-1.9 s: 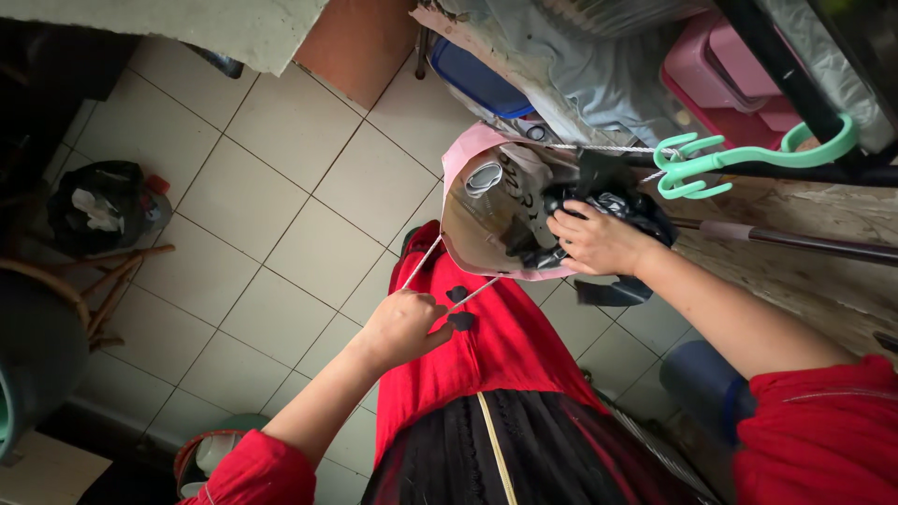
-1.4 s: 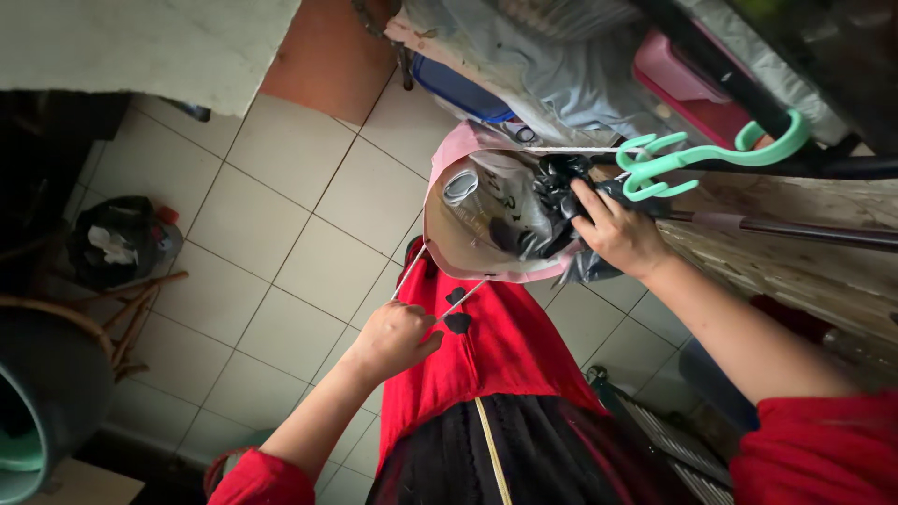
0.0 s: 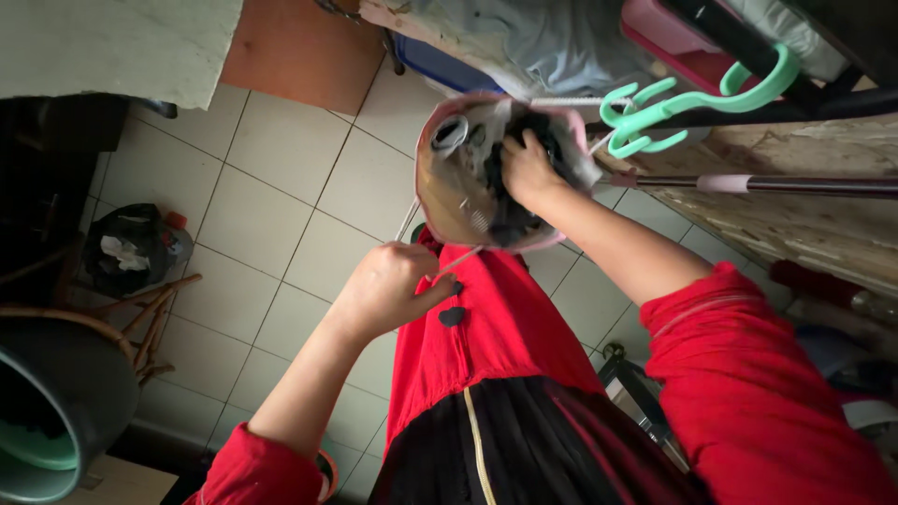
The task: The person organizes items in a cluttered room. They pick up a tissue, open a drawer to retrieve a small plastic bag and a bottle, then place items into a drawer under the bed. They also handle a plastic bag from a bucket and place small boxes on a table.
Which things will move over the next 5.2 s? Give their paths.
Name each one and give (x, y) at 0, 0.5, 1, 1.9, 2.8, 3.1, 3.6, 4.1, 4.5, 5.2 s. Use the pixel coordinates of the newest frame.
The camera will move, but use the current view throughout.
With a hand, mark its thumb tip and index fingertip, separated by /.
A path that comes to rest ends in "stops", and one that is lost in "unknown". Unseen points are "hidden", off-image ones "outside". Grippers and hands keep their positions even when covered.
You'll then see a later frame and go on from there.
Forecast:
pink checkered paper bag: (494, 173) (494, 189) (473, 174) (487, 169) (512, 200) (513, 203) (519, 203) (481, 178) (480, 172) (503, 181)
crumpled black plastic bag: (526, 168) (554, 162) stops
large translucent plastic bag: (470, 175) hidden hidden hidden (486, 219) (483, 211) (498, 219) (519, 169) (465, 195) (467, 211)
left hand: (455, 284)/(429, 285) (473, 313)/(446, 314) (423, 303)/(403, 307) (436, 284)/(411, 286) (438, 298)/(421, 297) (442, 316)/(425, 318) (457, 332)/(441, 331) (466, 317)/(446, 319) (445, 309)/(425, 312) (453, 292)/(432, 289)
right hand: (509, 179)/(514, 176) (468, 195)/(467, 191) (443, 162)/(443, 163) (477, 173)/(471, 165) (489, 211)/(494, 205) (496, 232)/(498, 239) (518, 234)/(519, 235) (582, 147)/(582, 155) (493, 196)/(491, 192) (470, 164)/(459, 132)

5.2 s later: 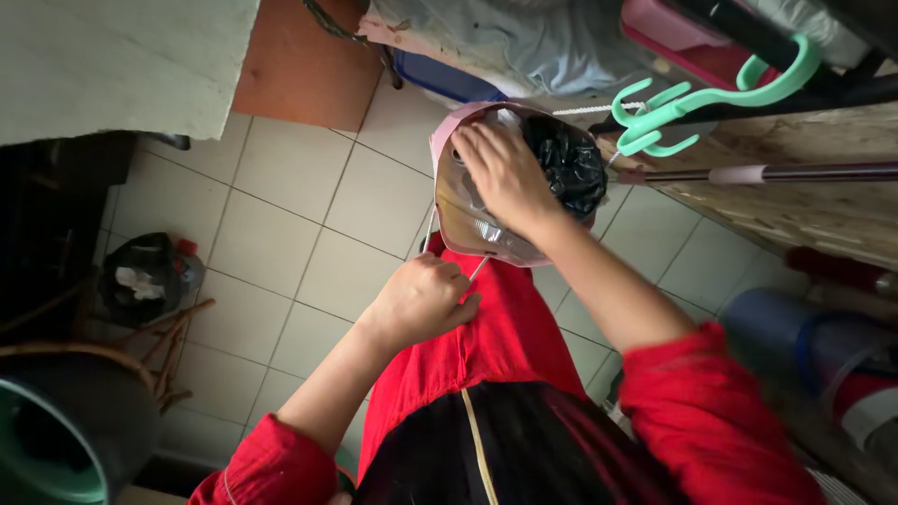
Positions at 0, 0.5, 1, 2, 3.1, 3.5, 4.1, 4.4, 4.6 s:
large translucent plastic bag: (477, 217) (473, 194) (504, 189) stops
small clear plastic bag: hidden hidden hidden hidden (635, 249) (574, 227) (533, 264) (503, 279) (488, 278)
left hand: (469, 301)/(448, 300) (443, 277)/(434, 270) (470, 308)/(448, 305) (480, 295)/(451, 295) (538, 235)/(535, 263) (485, 232)/(499, 235) (470, 252)/(505, 273) (472, 257)/(516, 274) (444, 261)/(493, 289)
right hand: (476, 171)/(463, 140) (480, 193)/(480, 188) (467, 138)/(469, 133) (448, 155)/(453, 150) (698, 194)/(699, 193) (641, 170)/(637, 171) (613, 195)/(613, 192) (512, 291)/(517, 262) (532, 272)/(528, 263)

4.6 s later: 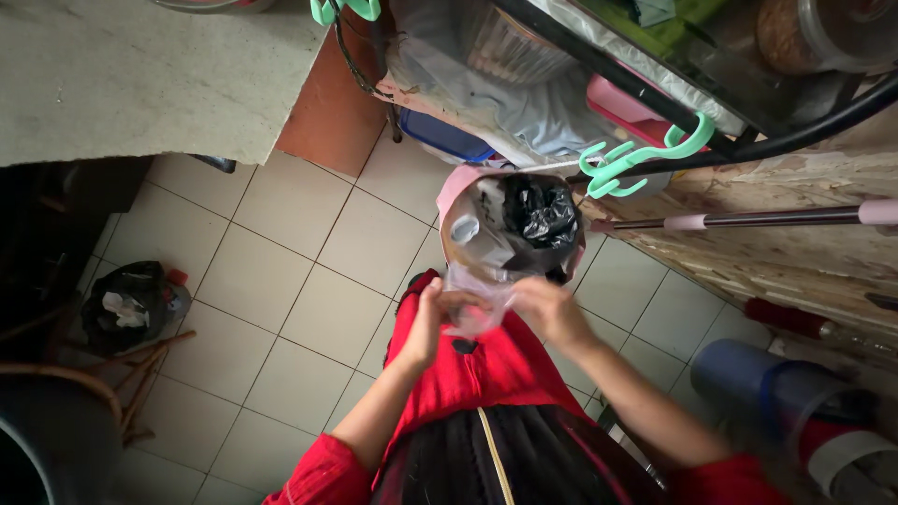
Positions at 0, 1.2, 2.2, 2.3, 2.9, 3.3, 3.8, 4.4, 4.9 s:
small clear plastic bag: (477, 299) (471, 299) (560, 208) (559, 210) (455, 262) (325, 396) outside outside outside
left hand: (439, 281)/(481, 310) (451, 292)/(471, 326) (538, 168)/(543, 151) (536, 172)/(539, 156) (397, 274)/(443, 302) (248, 482)/(314, 468) outside outside outside
right hand: (516, 294)/(512, 285) (446, 229)/(454, 232) (616, 194)/(609, 203) (605, 200)/(598, 209) (505, 223)/(464, 266) (376, 322)/(377, 322) outside outside outside

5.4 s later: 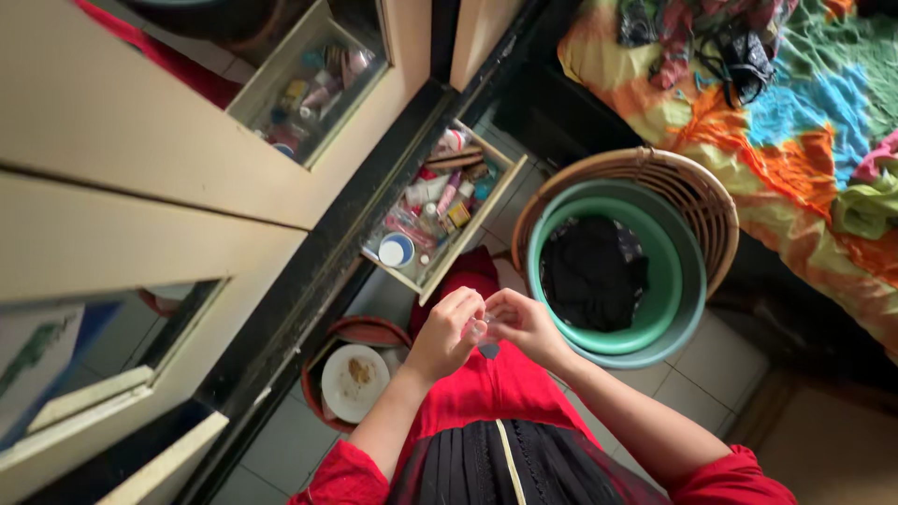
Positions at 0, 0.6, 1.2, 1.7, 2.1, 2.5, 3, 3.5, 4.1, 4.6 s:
small clear plastic bag: (484, 330) (463, 225) (469, 213) (479, 248) (451, 218) (451, 216) (450, 221) (497, 203) (490, 205) (463, 211)
dark cigarette box: hidden (475, 164) (475, 164) (475, 164) (475, 164) (478, 185) (494, 181) (502, 169) (478, 191) (457, 214)
left hand: (487, 322)/(477, 318) (490, 242)/(487, 223) (483, 222)/(461, 219) (460, 222)/(460, 227) (433, 202)/(432, 205) (425, 216)/(430, 204) (428, 220)/(433, 210) (473, 214)/(481, 189) (457, 226)/(467, 207) (442, 231)/(463, 231)
right hand: (487, 325)/(486, 313) (493, 231)/(496, 231) (482, 229)/(488, 223) (479, 228)/(478, 225) (491, 198)/(487, 198) (475, 183)/(488, 189) (496, 181)/(503, 181) (509, 205)/(518, 183) (493, 233)/(489, 209) (474, 251)/(466, 224)

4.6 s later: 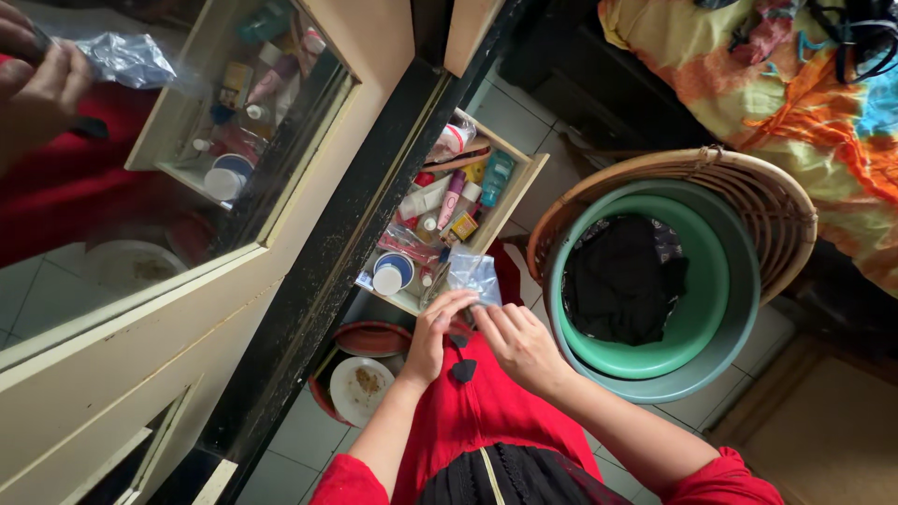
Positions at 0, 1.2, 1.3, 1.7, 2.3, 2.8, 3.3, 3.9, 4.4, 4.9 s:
small clear plastic bag: (474, 278) (425, 278) (437, 279) (535, 299) (711, 474) outside outside outside outside outside
dark cigarette box: (467, 314) (438, 316) (450, 321) (549, 391) outside outside outside outside outside outside
yellow and red cigarette box: (462, 227) (478, 231) (493, 242) (643, 347) outside outside outside outside outside outside
left hand: (448, 314)/(475, 302) (374, 311)/(424, 299) (376, 311)/(432, 297) (421, 331)/(507, 305) (519, 483)/(630, 430) outside outside outside outside outside
right hand: (490, 338)/(479, 305) (481, 237)/(482, 220) (497, 250)/(499, 230) (642, 362)/(686, 335) outside outside outside outside outside outside

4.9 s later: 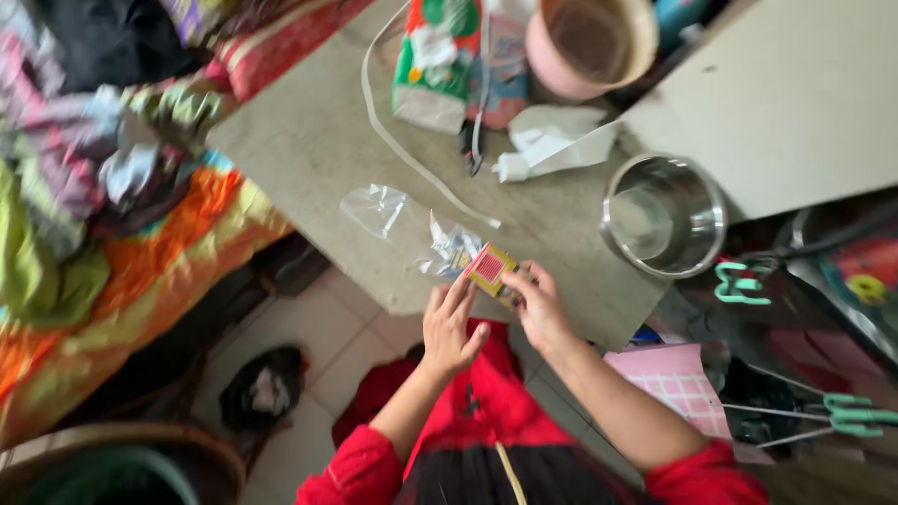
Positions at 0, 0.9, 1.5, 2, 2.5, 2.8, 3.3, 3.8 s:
small clear plastic bag: (410, 229) (409, 242) (434, 231) (425, 213) (425, 213) (425, 213) (425, 213) (412, 206)
dark cigarette box: (459, 257) (499, 246) (524, 240) (513, 237) (513, 237) (513, 237) (513, 237) (505, 239)
yellow and red cigarette box: (495, 272) (522, 256) (496, 262) (516, 245) (479, 261) (475, 256) (536, 241) (550, 244)
left hand: (491, 328)/(472, 279) (505, 293)/(471, 257) (500, 281)/(476, 252) (457, 287)/(446, 278) (432, 263)/(438, 249) (425, 263)/(433, 253) (496, 283)/(481, 256) (487, 276)/(453, 234)
right hand: (510, 275)/(514, 271) (526, 258)/(523, 243) (495, 250)/(488, 241) (520, 250)/(521, 237) (484, 260)/(486, 249) (485, 251)/(484, 246) (538, 235)/(544, 225) (472, 269)/(478, 230)

